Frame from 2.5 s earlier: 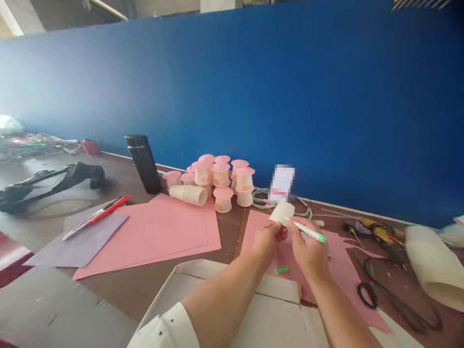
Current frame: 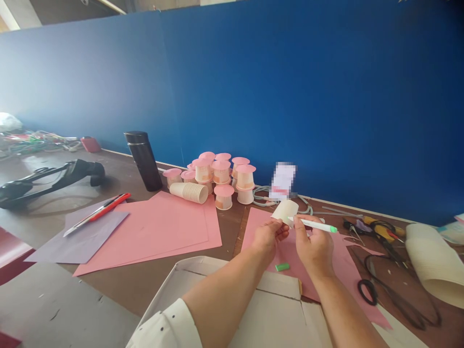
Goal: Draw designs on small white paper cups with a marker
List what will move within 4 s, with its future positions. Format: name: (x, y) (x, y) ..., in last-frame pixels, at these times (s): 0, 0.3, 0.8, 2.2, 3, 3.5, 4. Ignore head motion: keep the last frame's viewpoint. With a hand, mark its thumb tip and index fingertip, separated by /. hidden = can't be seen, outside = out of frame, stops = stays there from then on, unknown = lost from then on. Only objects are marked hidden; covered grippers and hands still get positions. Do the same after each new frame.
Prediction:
white marker with green end: (313, 224) (322, 223) (322, 223) (315, 225) (312, 226) (311, 225) (330, 227)
right hand: (297, 219)/(297, 218) (304, 215)/(302, 218) (307, 215)/(303, 221) (296, 217)/(300, 219) (295, 217)/(297, 219) (293, 217)/(296, 220) (310, 213)/(312, 216)

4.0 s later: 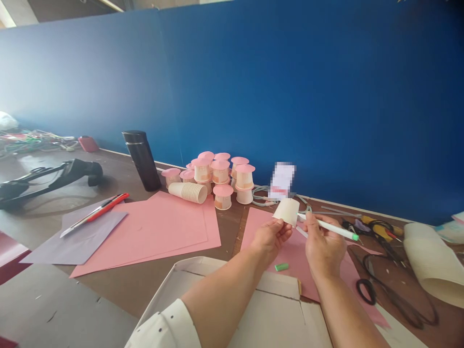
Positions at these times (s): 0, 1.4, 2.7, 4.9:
white marker with green end: (328, 226) (316, 225) (322, 226) (338, 229)
left hand: (283, 218)/(284, 220) (283, 219)/(285, 222) (283, 219)/(285, 221) (293, 226)/(293, 227)
right hand: (309, 213)/(311, 216) (296, 217)/(300, 218) (303, 215)/(306, 218) (331, 217)/(338, 210)

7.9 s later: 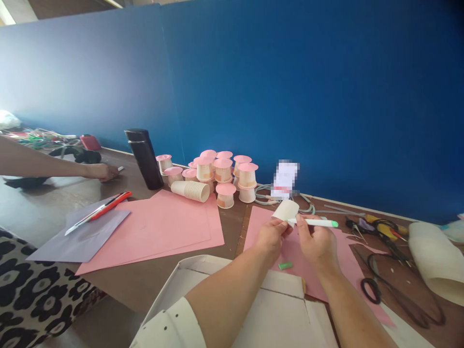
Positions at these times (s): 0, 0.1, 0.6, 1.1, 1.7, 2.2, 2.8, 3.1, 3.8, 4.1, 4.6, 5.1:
white marker with green end: (315, 222) (315, 222) (315, 221) (319, 222) (312, 221) (313, 221) (322, 223) (318, 223) (315, 221) (315, 221) (315, 220) (324, 223)
right hand: (299, 217)/(298, 219) (299, 216)/(298, 218) (298, 216)/(298, 219) (302, 216)/(302, 216) (296, 218)/(298, 220) (297, 217)/(298, 221) (304, 216)/(305, 218) (301, 216)/(301, 218) (299, 215)/(299, 219) (299, 216)/(300, 219) (298, 216)/(300, 219) (307, 215)/(307, 215)

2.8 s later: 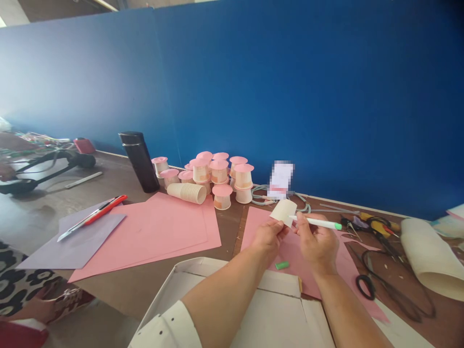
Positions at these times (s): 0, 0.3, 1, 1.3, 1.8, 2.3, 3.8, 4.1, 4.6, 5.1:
white paper cup: (283, 212) (285, 211) (284, 211) (283, 211) (284, 211) (286, 212) (264, 196) (275, 207) stops
white marker with green end: (317, 221) (313, 222) (310, 220) (310, 220) (310, 219) (319, 222) (340, 223) (361, 221) (370, 228) (352, 223)
left hand: (286, 220)/(285, 222) (288, 219)/(289, 222) (288, 220)/(289, 222) (288, 221)/(288, 223) (288, 220)/(287, 223) (290, 221)/(289, 225) (263, 203)/(264, 206) (275, 214)/(276, 218) (257, 202)/(258, 210) (288, 273)/(282, 266)
right hand: (300, 215)/(300, 217) (296, 215)/(297, 217) (294, 215)/(295, 219) (295, 215)/(296, 218) (294, 215)/(296, 218) (302, 214)/(303, 214) (337, 212)/(334, 222) (367, 218)/(366, 227) (365, 217)/(365, 226) (344, 213)/(345, 223)

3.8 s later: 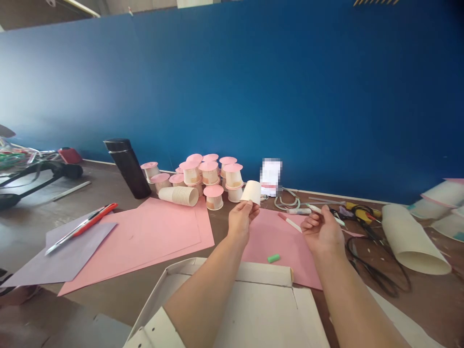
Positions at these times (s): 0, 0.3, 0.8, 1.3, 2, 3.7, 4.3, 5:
white paper cup: (252, 193) (264, 203) (262, 204) (262, 204) (262, 204) (262, 204) (260, 203) (264, 203)
white marker with green end: (325, 214) (343, 210) (351, 216) (335, 213) (302, 211) hidden (332, 222) (332, 222)
green marker cap: (273, 258) (273, 258) (273, 258) (276, 256) (270, 221) hidden (319, 208) (319, 208)
white marker with pink end: (294, 224) (294, 224) (294, 224) (294, 224) (294, 224) (294, 224) (292, 224) (300, 202)
pink marker cap: (282, 217) (282, 217) (282, 217) (282, 217) hidden hidden (281, 217) (292, 192)
left hand: (252, 201)/(253, 203) (264, 210)/(265, 214) (246, 200)/(249, 208) (278, 265)/(273, 259) (271, 225)/(273, 223) (262, 213)/(264, 216) (259, 212)/(256, 208) (257, 198)/(256, 202)
right hand: (321, 204)/(320, 213) (348, 207)/(348, 215) (346, 206)/(347, 215) (327, 204)/(329, 213) (288, 208)/(288, 212) unknown

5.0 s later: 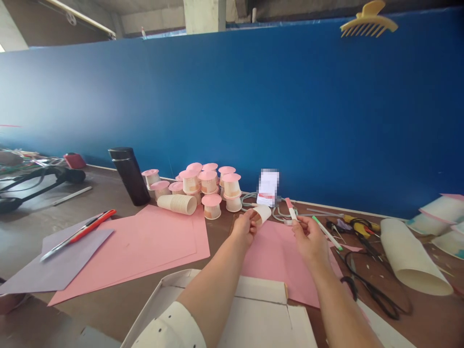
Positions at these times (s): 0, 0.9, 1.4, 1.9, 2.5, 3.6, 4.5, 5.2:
white paper cup: (262, 214) (267, 222) (272, 227) (269, 225) (258, 215) (268, 208) (281, 215) (266, 213)
white marker with pink end: (294, 216) (286, 229) (283, 225) (279, 222) (275, 218) (283, 222) (303, 215) (302, 216)
pink marker cap: (289, 203) (279, 206) (262, 218) hidden hidden hidden (245, 233) hidden
left hand: (254, 208)/(253, 212) (267, 228)/(269, 228) (262, 210)/(266, 217) (255, 228)/(254, 235) (258, 229)/(255, 221) (260, 214)/(269, 211) (273, 221)/(278, 223) (263, 219)/(263, 218)
right hand: (294, 221)/(296, 219) (287, 223)/(284, 220) (279, 228)/(276, 222) unknown

